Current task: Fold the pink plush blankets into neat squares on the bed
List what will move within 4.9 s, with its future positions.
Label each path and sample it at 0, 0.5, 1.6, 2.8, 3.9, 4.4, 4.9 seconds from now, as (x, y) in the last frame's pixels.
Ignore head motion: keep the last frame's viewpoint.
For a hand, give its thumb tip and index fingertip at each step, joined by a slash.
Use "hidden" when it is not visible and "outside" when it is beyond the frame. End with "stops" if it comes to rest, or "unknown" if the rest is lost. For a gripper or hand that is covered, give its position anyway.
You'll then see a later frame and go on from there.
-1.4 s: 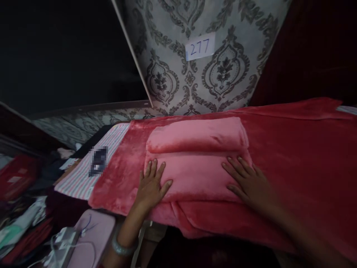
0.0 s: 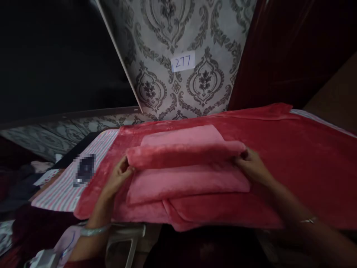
left hand: (137, 166)/(137, 155) (140, 189)/(143, 173) (182, 179)/(181, 159) (221, 198)/(227, 176) (191, 144)/(196, 135) (189, 140)/(191, 131) (180, 164)/(187, 155)
right hand: (230, 155)/(225, 145) (238, 175)/(226, 161) (194, 173)/(186, 157) (196, 131)/(193, 128) (192, 195)/(175, 180) (192, 195)/(175, 181) (163, 207)/(146, 196)

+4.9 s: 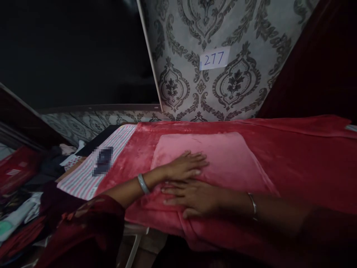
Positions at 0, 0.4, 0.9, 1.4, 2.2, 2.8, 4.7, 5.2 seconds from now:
left hand: (201, 172)/(210, 163) (187, 151)/(192, 141) (175, 140)/(176, 134) (187, 181)/(196, 167) (172, 140)/(172, 135) (174, 180)/(176, 165) unknown
right hand: (180, 217)/(163, 201) (181, 217)/(163, 201) (180, 215)/(163, 197) (160, 218)/(145, 204) (160, 210)/(145, 198) (230, 176)/(225, 160) unknown

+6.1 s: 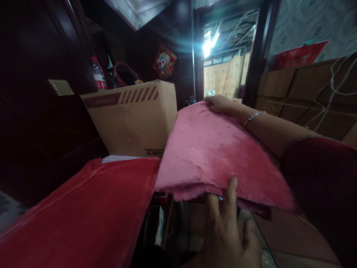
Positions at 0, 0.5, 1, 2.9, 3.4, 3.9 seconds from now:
light pink plush blanket: (218, 155) (216, 130) (217, 141) (221, 160) (229, 152) (222, 164)
right hand: (212, 108)/(202, 104) (246, 81)/(239, 72) (228, 90)/(219, 80) (250, 154)/(243, 150) unknown

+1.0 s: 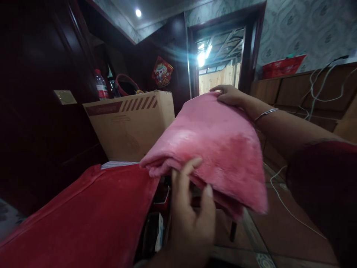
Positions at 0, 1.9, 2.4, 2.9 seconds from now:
light pink plush blanket: (211, 145) (215, 162) (221, 154) (216, 165)
left hand: (207, 185)/(196, 161) (181, 140)/(178, 148) (175, 133)/(173, 133) (181, 145)/(178, 142)
right hand: (219, 100)/(211, 92) (239, 156)/(234, 152) unknown

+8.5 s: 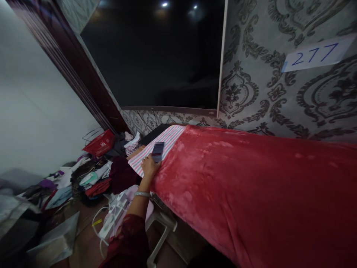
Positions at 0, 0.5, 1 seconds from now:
large coral-red plush blanket: (268, 197) (268, 193) (305, 217)
left hand: (160, 161)/(151, 154) (158, 157)/(148, 149) (159, 166)/(156, 171)

